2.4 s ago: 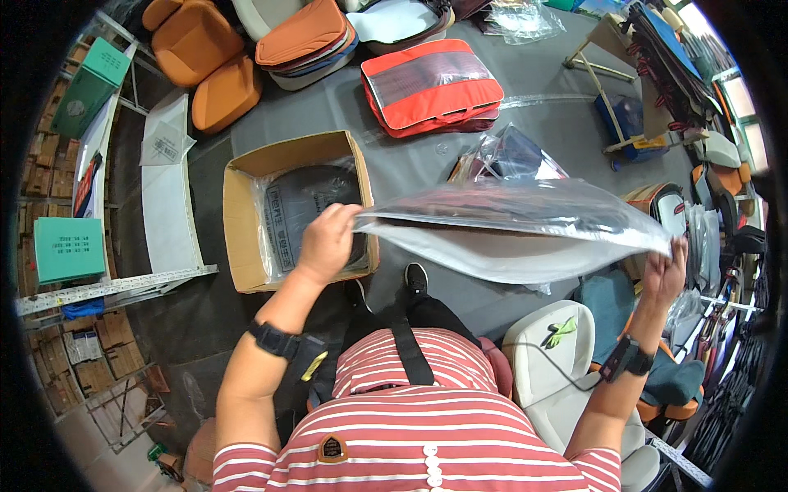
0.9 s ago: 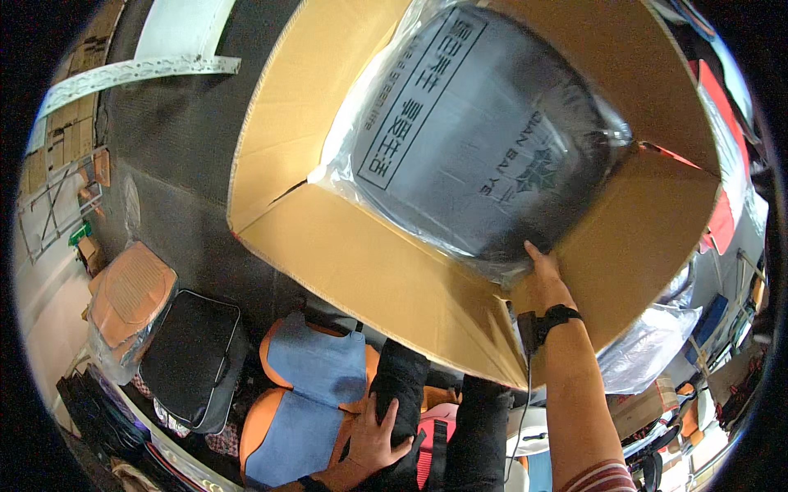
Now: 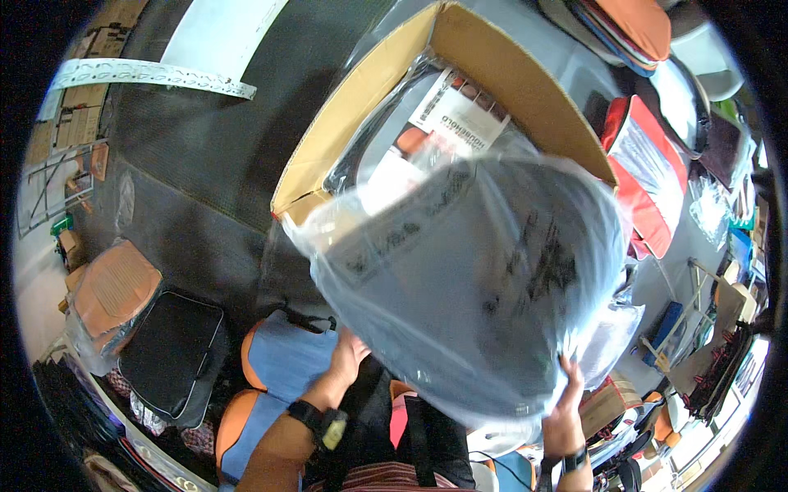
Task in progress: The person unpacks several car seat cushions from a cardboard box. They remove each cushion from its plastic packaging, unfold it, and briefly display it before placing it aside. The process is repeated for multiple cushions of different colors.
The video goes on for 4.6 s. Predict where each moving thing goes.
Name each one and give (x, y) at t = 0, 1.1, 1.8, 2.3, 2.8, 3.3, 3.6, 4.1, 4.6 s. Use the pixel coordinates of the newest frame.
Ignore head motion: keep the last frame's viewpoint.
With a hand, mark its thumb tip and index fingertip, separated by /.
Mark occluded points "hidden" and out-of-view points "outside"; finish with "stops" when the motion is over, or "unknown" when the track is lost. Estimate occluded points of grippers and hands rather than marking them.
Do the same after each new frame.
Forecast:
dark cushion in printed plastic bag: (474, 283) (590, 333) (601, 334) stops
black plush seat cushion with grey backing: (412, 129) (412, 129) (441, 173) (452, 182) (521, 328) (498, 327) (509, 282) (549, 259) (564, 360)
clear plastic bag with product label: (425, 129) (425, 129) (437, 170) (451, 175) (529, 341) (524, 363) (544, 336) (597, 343) (593, 451)
left hand: (354, 333)/(364, 324) (435, 393)/(432, 374) (385, 379)/(363, 345) (386, 375)/(365, 343) (356, 311)/(386, 308) (478, 435)/(479, 411) outside outside (634, 442)/(640, 408)
right hand: (560, 359)/(547, 347) (589, 390)/(591, 383) (477, 237)/(484, 248) (489, 240)/(488, 236) (596, 450)/(596, 426) (570, 447)/(573, 438) (568, 417)/(570, 406) outside outside

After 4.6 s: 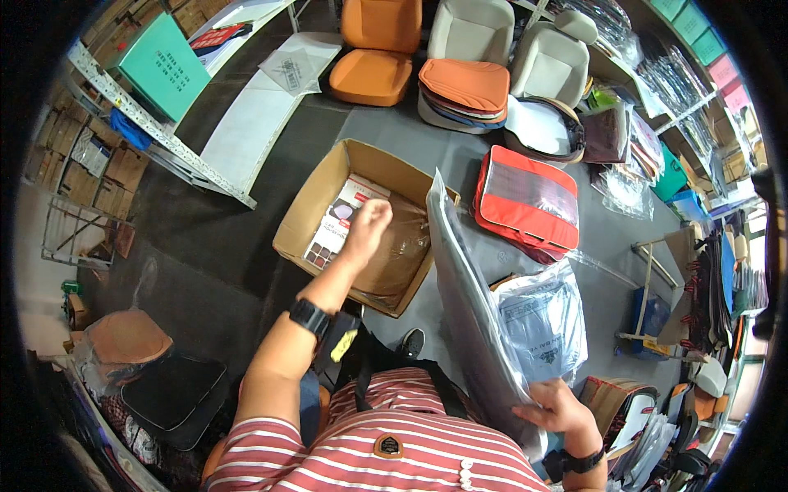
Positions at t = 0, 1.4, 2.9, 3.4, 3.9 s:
black plush seat cushion with grey backing: (480, 320) (483, 376) (498, 386) (522, 389) (523, 372)
clear plastic bag with product label: (478, 314) (484, 372) (500, 379) (527, 377) (533, 362)
left hand: (399, 214)/(401, 210) (470, 340)/(471, 347) (447, 309)/(445, 316) (472, 339)/(475, 334) (425, 366)/(433, 361)
right hand: (516, 415)/(541, 408) (477, 387)/(487, 386) (530, 405)/(535, 412) (552, 396)/(545, 414) (593, 397)/(581, 401)

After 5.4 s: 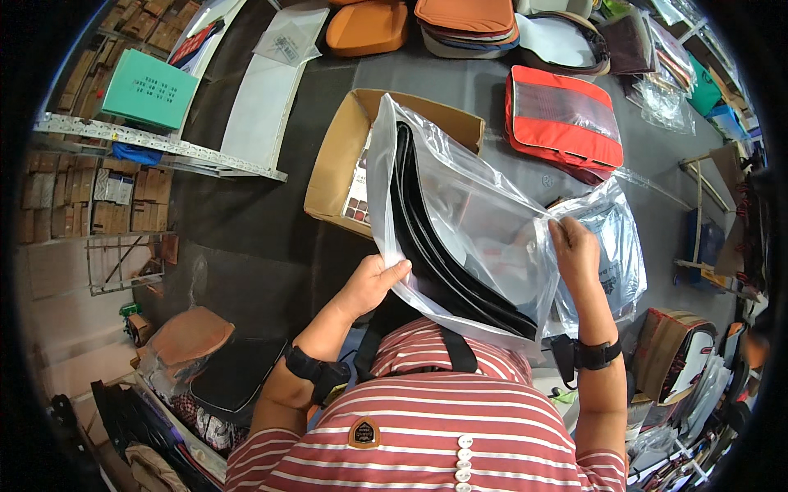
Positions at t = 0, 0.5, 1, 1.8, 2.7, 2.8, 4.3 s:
black plush seat cushion with grey backing: (449, 252) (431, 250) (439, 243) (422, 249) (432, 259) (431, 261) (412, 279)
clear plastic bag with product label: (465, 221) (445, 228) (442, 239) (417, 249) (430, 248) (431, 248) (413, 259)
left hand: (408, 263)/(410, 281) (393, 285)/(397, 299) (379, 301)/(386, 315) (366, 313)/(373, 325) (380, 338)/(378, 337) (380, 340)/(378, 339) (389, 345)/(393, 334)
right hand: (553, 226)/(559, 229) (479, 268)/(483, 259) (497, 248)/(492, 230) (472, 262)/(472, 253) (510, 219)/(512, 215) (513, 217)/(515, 214) (488, 264)/(487, 262)

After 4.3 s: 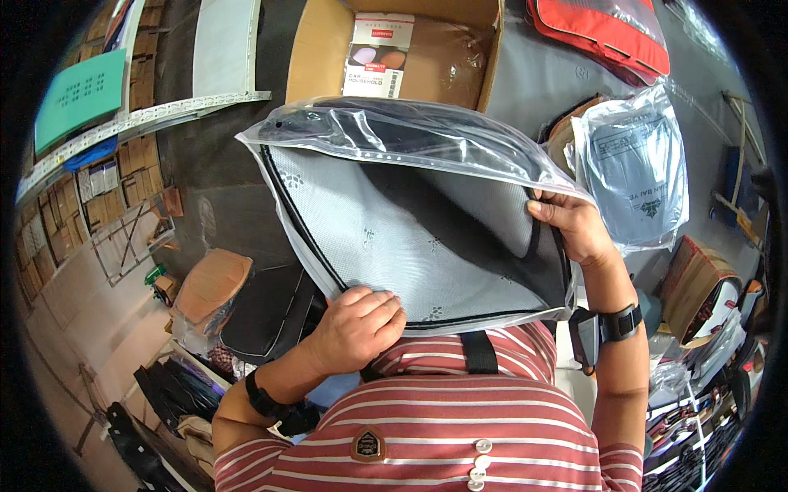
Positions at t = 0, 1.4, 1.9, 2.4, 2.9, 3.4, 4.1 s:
black plush seat cushion with grey backing: (419, 234) (484, 187) (496, 180) (465, 164) (503, 121) (626, 169) (682, 265)
clear plastic bag with product label: (419, 203) (476, 174) (485, 170) (466, 172) (472, 115) (561, 138) (621, 209)
left hand: (394, 331)/(399, 313) (433, 284)/(439, 269) (442, 284)/(447, 270) (449, 257)/(451, 249) (434, 218)/(447, 164) (566, 251)/(577, 158) (442, 156)/(458, 172)
right hand: (531, 206)/(530, 200) (564, 158)/(556, 161) (565, 169)/(557, 170) (472, 281)/(482, 261) (493, 252)/(514, 242) (630, 245)/(633, 234) unknown

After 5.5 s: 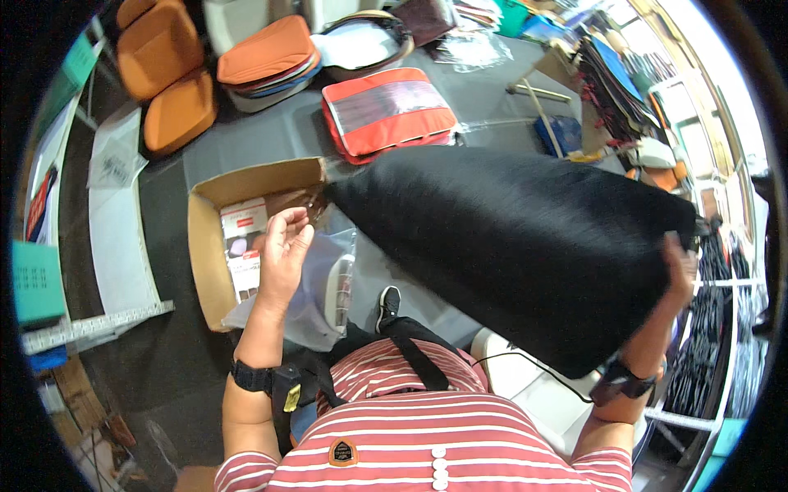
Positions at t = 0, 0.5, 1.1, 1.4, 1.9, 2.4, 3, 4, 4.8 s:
black plush seat cushion with grey backing: (523, 246) (496, 286) (559, 280) (574, 281) (573, 302) (574, 295) (574, 300) (655, 215) (683, 123)
left hand: (311, 232)/(307, 215) (515, 283)/(491, 269) (501, 273)/(502, 265) (477, 267)/(467, 244) (486, 247)/(487, 247) (492, 244)/(487, 226) (492, 240)/(488, 223) (633, 153)/(633, 152) (678, 65)/(676, 61)
right hand: (655, 255)/(657, 242) (508, 366)/(510, 354) (600, 314)/(596, 321) (627, 334)/(626, 330) (616, 353)/(618, 349) (617, 365)/(619, 360) (616, 363)/(620, 358) (673, 260)/(674, 256) (721, 191)/(722, 189)

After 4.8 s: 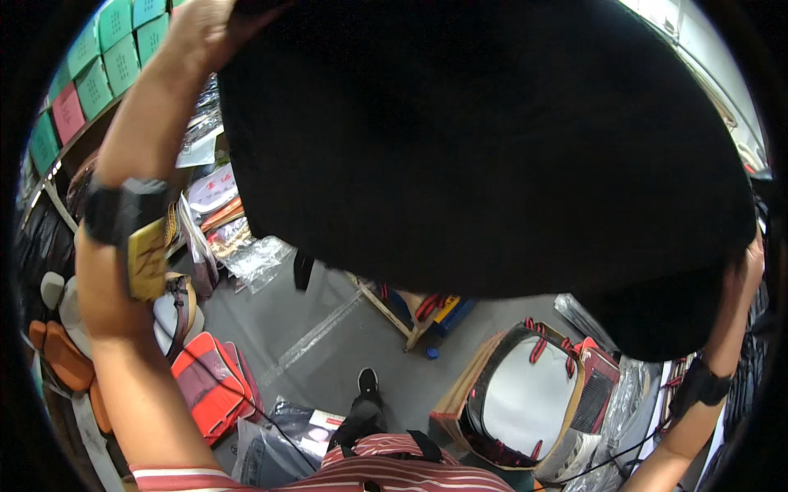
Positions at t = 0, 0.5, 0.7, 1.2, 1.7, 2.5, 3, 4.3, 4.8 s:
black plush seat cushion with grey backing: (486, 154) (453, 48) (410, 142) (395, 172) (371, 150) (362, 170) (346, 188) (388, 180) (388, 180)
left hand: (250, 7)/(253, 3) outside (267, 108)/(269, 107) (359, 189)/(369, 162) (305, 113)/(308, 115) (259, 136)/(262, 136) (225, 143)/(232, 147) (350, 157)/(349, 138) (349, 157)/(348, 138)
right hand: (743, 220)/(740, 202) (675, 110)/(678, 101) (506, 240)/(507, 231) (427, 175)/(428, 164) (420, 183)/(426, 175) (388, 156)/(407, 142) (363, 165)/(377, 150) (396, 171)/(415, 156) (345, 190)/(369, 174)

